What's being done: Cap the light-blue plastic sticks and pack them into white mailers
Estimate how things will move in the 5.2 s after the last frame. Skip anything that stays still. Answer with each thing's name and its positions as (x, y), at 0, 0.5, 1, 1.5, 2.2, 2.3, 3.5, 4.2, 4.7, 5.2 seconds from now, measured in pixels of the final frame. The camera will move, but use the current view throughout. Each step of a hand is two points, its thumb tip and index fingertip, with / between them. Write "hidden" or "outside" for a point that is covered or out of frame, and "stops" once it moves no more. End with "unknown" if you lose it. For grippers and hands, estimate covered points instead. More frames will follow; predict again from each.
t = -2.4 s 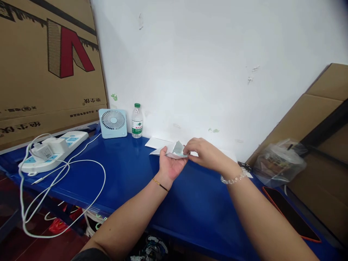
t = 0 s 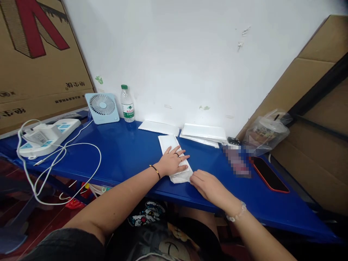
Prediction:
white bubble mailer: (174, 156) (174, 158) (173, 156) (172, 154) (177, 147) (173, 135) (179, 132) (169, 125) (154, 113) (139, 140)
bunch of light-blue plastic sticks: hidden hidden hidden hidden hidden hidden hidden (189, 147) (181, 148) (191, 151)
left hand: (188, 167)/(191, 158) (187, 165)/(189, 152) (176, 177)/(176, 179) (170, 172)/(171, 173) (177, 143)/(178, 143) (180, 123)/(177, 127) (174, 122)/(174, 122) (170, 111)/(164, 108) (163, 101)/(157, 91) (175, 147)/(176, 142)
right hand: (192, 182)/(193, 186) (194, 175)/(193, 179) (191, 179)/(188, 179) (181, 175)/(180, 172) (180, 147)/(176, 146) (186, 136)/(183, 132) (197, 146)/(192, 142) (185, 157)/(184, 143) (186, 156)/(182, 148) (193, 147)/(191, 147)

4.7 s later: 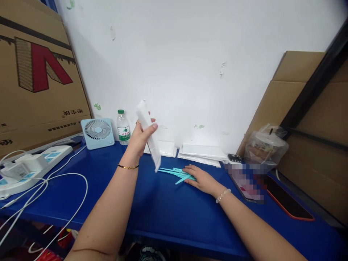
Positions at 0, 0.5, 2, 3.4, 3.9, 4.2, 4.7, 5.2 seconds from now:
white bubble mailer: (149, 136) (134, 165) stops
bunch of light-blue plastic sticks: (178, 173) (190, 177) (187, 177) stops
left hand: (157, 124)/(151, 114) (173, 171)/(175, 164) (176, 166)/(177, 167) (181, 171)/(183, 171) (183, 172)/(184, 170) (183, 172)/(181, 175) (180, 175)/(180, 173) (182, 171)/(179, 173)
right hand: (187, 181)/(182, 171) (194, 170)/(192, 170) (199, 168)/(198, 168) (200, 172)/(200, 172) (202, 180)/(203, 179) (200, 175)/(202, 176) (204, 185)/(206, 183) (205, 175)/(207, 175)

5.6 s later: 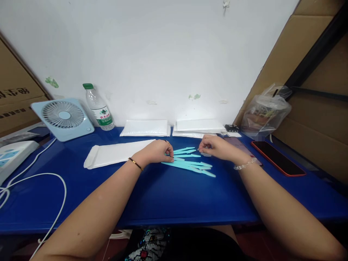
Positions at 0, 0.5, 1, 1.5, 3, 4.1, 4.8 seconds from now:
light-blue plastic stick: hidden hidden hidden hidden (198, 172) (198, 172) (176, 174)
left hand: (175, 161)/(172, 159) (182, 154)/(178, 154) (182, 157)/(184, 149) (182, 155)/(184, 149) (183, 152)/(182, 147) (188, 157)/(187, 154) (184, 159)/(185, 149)
right hand: (201, 150)/(202, 152) (193, 151)/(195, 154) (203, 156)/(203, 149) (204, 166)/(206, 163) (203, 167)/(205, 166) (199, 159)/(200, 159) (194, 180)/(195, 176)

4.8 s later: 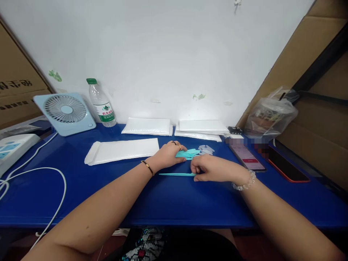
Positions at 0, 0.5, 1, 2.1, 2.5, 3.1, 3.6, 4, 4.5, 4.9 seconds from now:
light-blue plastic stick: (178, 175) (188, 145) (184, 141) (183, 142) (184, 145) (184, 145) (184, 145) (184, 145) hidden hidden
clear plastic cap: hidden (202, 146) (204, 139) (212, 139) hidden hidden hidden hidden hidden hidden
left hand: (186, 159)/(187, 150) (184, 144)/(183, 153) (181, 143)/(178, 147) (176, 142)/(177, 145) (183, 152)/(180, 151) (183, 152)/(178, 154) (183, 150)/(179, 151) (184, 149)/(181, 150) (177, 147)/(176, 143) (184, 157)/(180, 153)
right hand: (197, 182)/(197, 177) (204, 146)/(202, 147) (208, 136)/(208, 139) (210, 139)/(211, 142) (212, 149)/(213, 150) (214, 142)/(213, 143) (203, 142)/(202, 145) (200, 145)/(198, 146) (204, 147)/(202, 145) (207, 148)/(206, 149)

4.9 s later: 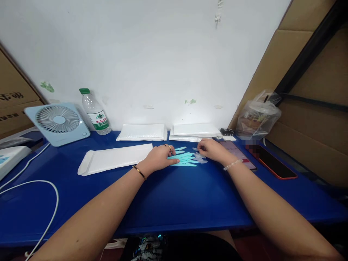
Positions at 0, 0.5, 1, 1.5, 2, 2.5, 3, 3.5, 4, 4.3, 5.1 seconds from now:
light-blue plastic stick: hidden hidden hidden hidden hidden hidden (181, 151) (182, 151) (174, 147) hidden hidden
clear plastic cap: hidden hidden hidden hidden hidden (202, 143) (191, 149) (191, 150) hidden hidden hidden
left hand: (178, 161)/(174, 157) (176, 162)/(173, 160) (176, 158)/(173, 158) (177, 156)/(173, 156) (171, 152)/(170, 149) (173, 154)/(170, 155) (174, 152)/(171, 154) (175, 153)/(172, 154) (171, 155)/(169, 153) (170, 157)/(169, 158) (172, 156)/(171, 158)
right hand: (200, 150)/(199, 152) (198, 146)/(198, 146) (197, 149)/(195, 148) (194, 150)/(192, 149) (206, 153)/(207, 152) (202, 147)/(201, 147) (195, 150)/(193, 151) (193, 151)/(190, 151) (201, 155)/(200, 155) (200, 153)/(199, 154) (193, 152)/(189, 149)

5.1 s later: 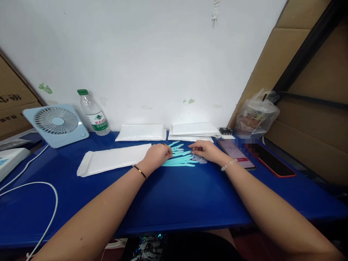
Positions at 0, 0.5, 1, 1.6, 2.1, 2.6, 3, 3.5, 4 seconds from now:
light-blue plastic stick: (181, 154) (182, 155) (175, 147) hidden hidden hidden hidden hidden hidden
left hand: (171, 155)/(170, 158) (171, 156)/(173, 158) (173, 154)/(171, 145) (172, 158)/(170, 161) (171, 157)/(171, 159) (172, 157)/(171, 159) stops
right hand: (192, 152)/(188, 149) (190, 153)/(187, 155) (199, 155)/(196, 155) (201, 153)/(201, 153) (196, 154)/(194, 155) (194, 152)/(192, 154) (197, 158)/(196, 158) (195, 156)/(193, 156) (194, 154)/(192, 154)

